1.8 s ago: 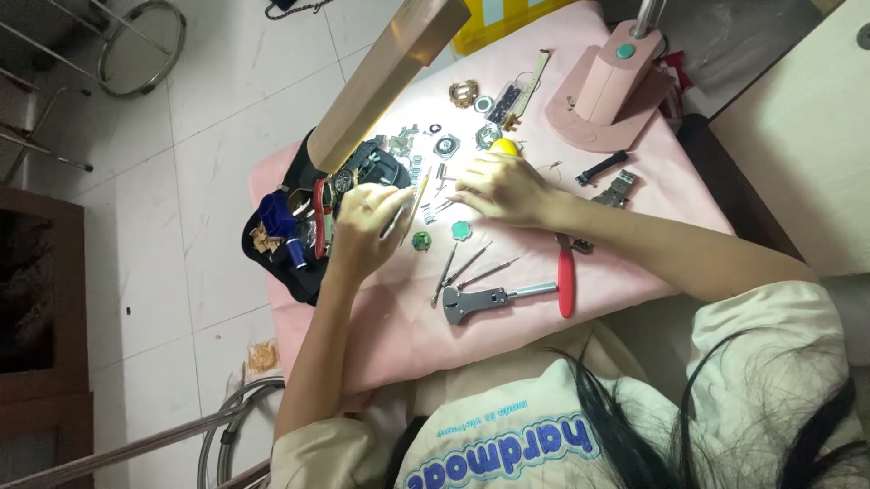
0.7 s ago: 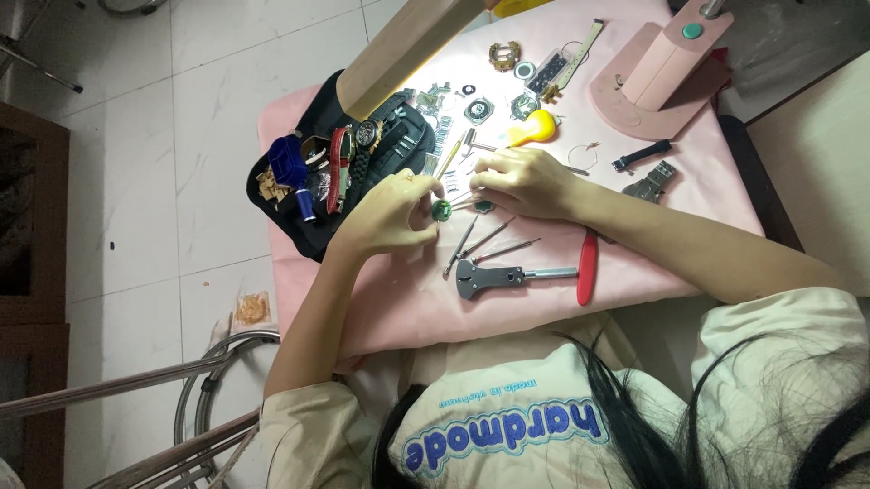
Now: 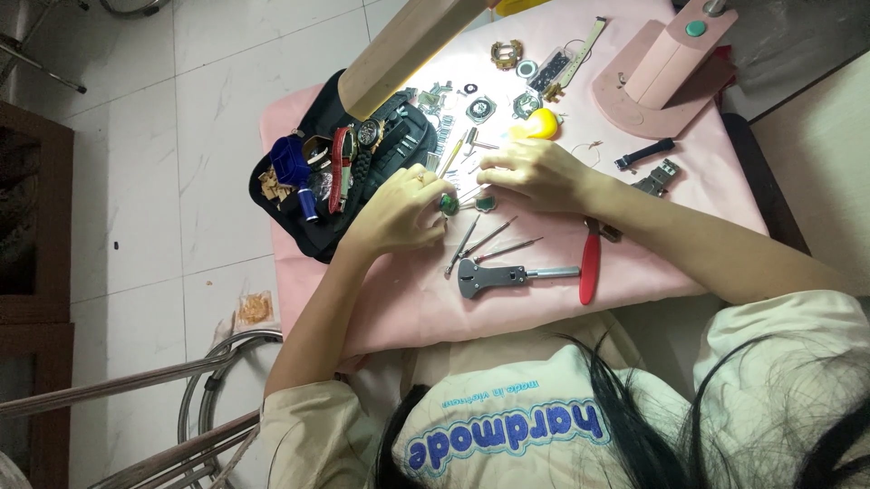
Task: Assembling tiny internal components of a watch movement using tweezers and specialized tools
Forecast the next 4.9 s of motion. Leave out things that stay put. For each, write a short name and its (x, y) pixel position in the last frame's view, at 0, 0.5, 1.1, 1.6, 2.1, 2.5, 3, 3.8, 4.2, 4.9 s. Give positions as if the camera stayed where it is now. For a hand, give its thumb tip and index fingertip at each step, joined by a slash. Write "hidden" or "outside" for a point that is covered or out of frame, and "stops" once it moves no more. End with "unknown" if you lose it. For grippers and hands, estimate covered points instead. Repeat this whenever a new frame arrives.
round green watch circuit board: (447, 204) (455, 203) (456, 204) (459, 202) (463, 201) (466, 234) (466, 234) (461, 234) (462, 229) (465, 212)
metal tweezers: (473, 193) (478, 193) (480, 189) (482, 186) (485, 186) (493, 175) (492, 209) (482, 213) (484, 210) (490, 201)
left hand: (441, 223)/(452, 193) (433, 212)/(458, 172) (423, 199)/(441, 164) (424, 198)/(440, 166) (425, 199)/(440, 167) (426, 195)/(439, 166) (426, 195)/(439, 166) (428, 199)/(441, 170) (439, 217)/(447, 194) (440, 211)/(447, 194)
right hand: (485, 188)/(482, 180) (491, 187)/(484, 178) (486, 189)/(488, 177) (490, 185)/(490, 173) (491, 182)/(496, 172) (498, 173)/(506, 165) (496, 214)/(500, 202) (494, 210)/(500, 201) (490, 211)/(503, 202) (490, 194)/(499, 188)

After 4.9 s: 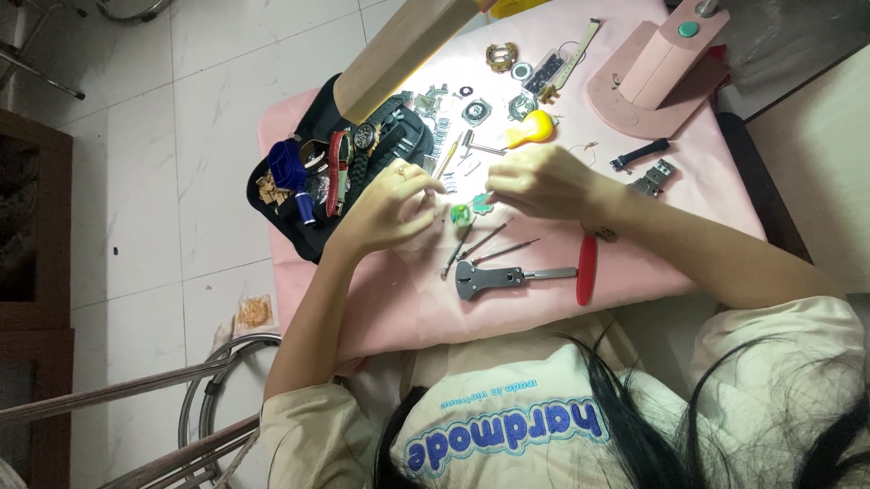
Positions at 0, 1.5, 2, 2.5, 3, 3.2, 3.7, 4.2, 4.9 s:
round green watch circuit board: (461, 215) (482, 177) (484, 179) (483, 177) (471, 168) (458, 175) (449, 177) (472, 203) (471, 198)
metal tweezers: (485, 202) (507, 161) (509, 161) (508, 160) (500, 153) (490, 165) (492, 165) (509, 221) (507, 224)
left hand: (436, 213)/(442, 197) (473, 206)/(473, 189) (437, 181)/(436, 154) (422, 170)/(424, 144) (454, 186)/(456, 167) (460, 191)/(466, 176) (442, 168)/(441, 206) (466, 195)/(464, 224) (473, 202)/(471, 204)
right hand: (485, 196)/(494, 190) (512, 154)/(524, 153) (514, 153)/(523, 152) (512, 155)/(520, 151) (508, 150)/(519, 148) (495, 157)/(503, 159) (492, 163)/(496, 157) (469, 214)/(461, 174) (473, 211)/(465, 181)

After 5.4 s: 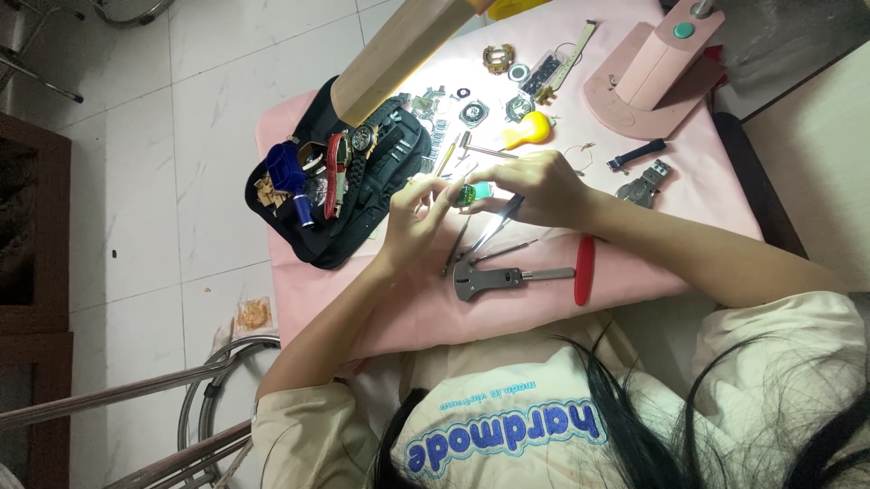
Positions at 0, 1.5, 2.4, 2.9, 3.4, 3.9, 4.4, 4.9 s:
round green watch circuit board: (464, 196) (451, 180) (461, 178) (483, 167) (490, 164) (485, 185) stops
metal tweezers: (502, 219) (487, 152) (489, 167) (508, 154) (513, 150) (507, 170) (501, 176) (501, 175)
left hand: (455, 190)/(459, 198) (438, 172)/(448, 198) (412, 161)/(436, 185) (396, 149)/(422, 168) (396, 150)/(421, 169) (406, 155)/(426, 170) (466, 201)/(466, 173) (469, 203)/(470, 175)
right hand: (466, 206)/(462, 177) (496, 157)/(497, 146) (494, 166)/(505, 167) (516, 153)/(525, 155) (522, 147)/(536, 148) (512, 172)/(525, 170) stops

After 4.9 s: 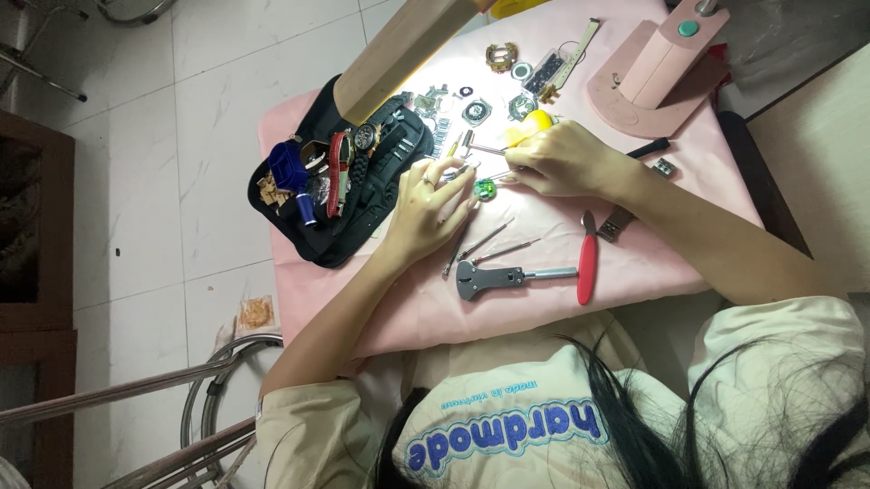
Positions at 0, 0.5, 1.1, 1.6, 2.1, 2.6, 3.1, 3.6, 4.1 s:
metal tweezers: (504, 174) (504, 174) (504, 175) (505, 175) (509, 175) (509, 177) (510, 179) (513, 151) (493, 158)
right hand: (510, 176)/(522, 170) (511, 178)/(523, 170) (510, 179)/(523, 171) (513, 179)/(525, 171) (515, 180)/(528, 169) (517, 182)/(528, 172) (519, 185)/(529, 174) (523, 154)/(527, 148) (504, 155)/(509, 148)

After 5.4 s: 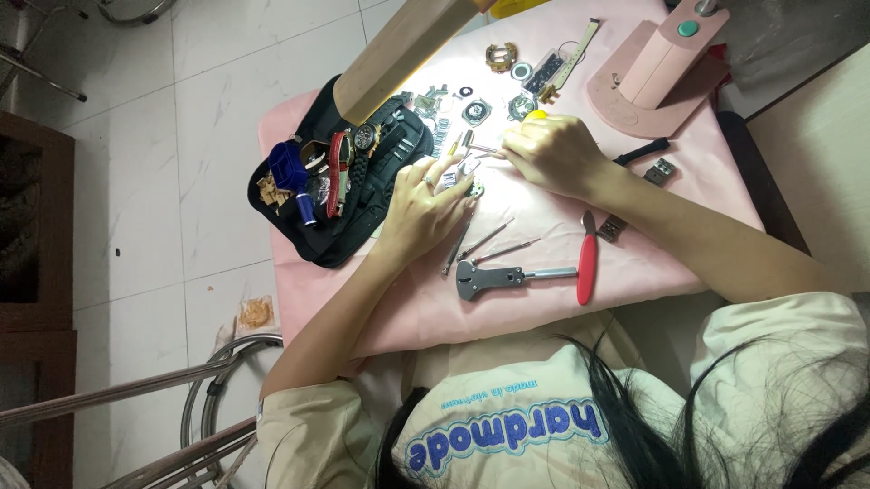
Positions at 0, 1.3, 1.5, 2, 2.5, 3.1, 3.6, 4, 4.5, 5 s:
metal tweezers: (493, 156) (492, 158) (491, 158) (491, 161) (493, 158) (492, 155) (498, 162) (493, 176) stops
right hand: (503, 148)/(512, 148) (500, 153)/(510, 148) (501, 152)/(508, 147) (496, 156)/(508, 153) (501, 151)/(508, 148) (500, 154)/(506, 145) (503, 171)/(507, 159) (500, 177)/(509, 169) (493, 178)/(506, 172) (493, 179)/(507, 173)

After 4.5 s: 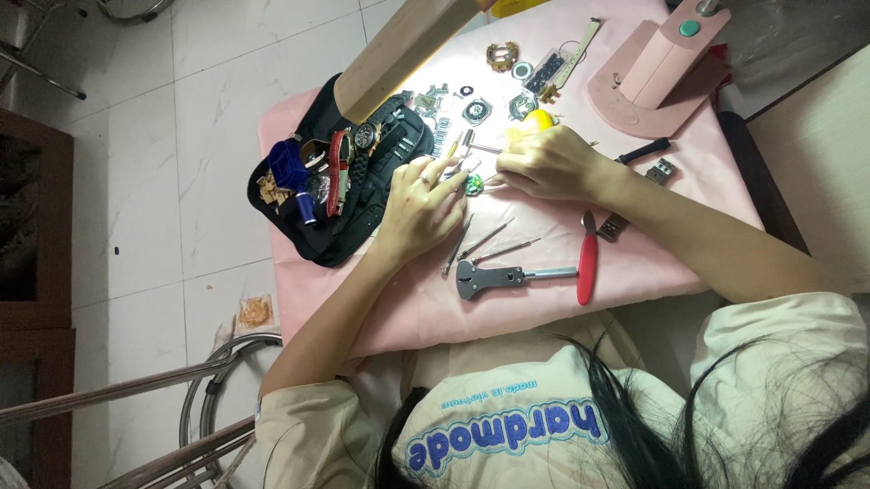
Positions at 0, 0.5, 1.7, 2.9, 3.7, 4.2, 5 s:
metal tweezers: (493, 178) (493, 178) (492, 178) (490, 175) (494, 155) (489, 159) (486, 158)
left hand: (461, 198)/(468, 173) (461, 198)/(469, 174) (469, 200)/(468, 177) (468, 200)/(467, 174) (470, 203)/(476, 182) (467, 201)/(475, 181) (448, 181)/(453, 153)
right hand: (493, 177)/(506, 172) (493, 178)/(507, 173) (494, 181)/(508, 173) (496, 175)/(509, 170) (500, 158)/(507, 147) (493, 158)/(509, 152) (492, 155)/(509, 153)

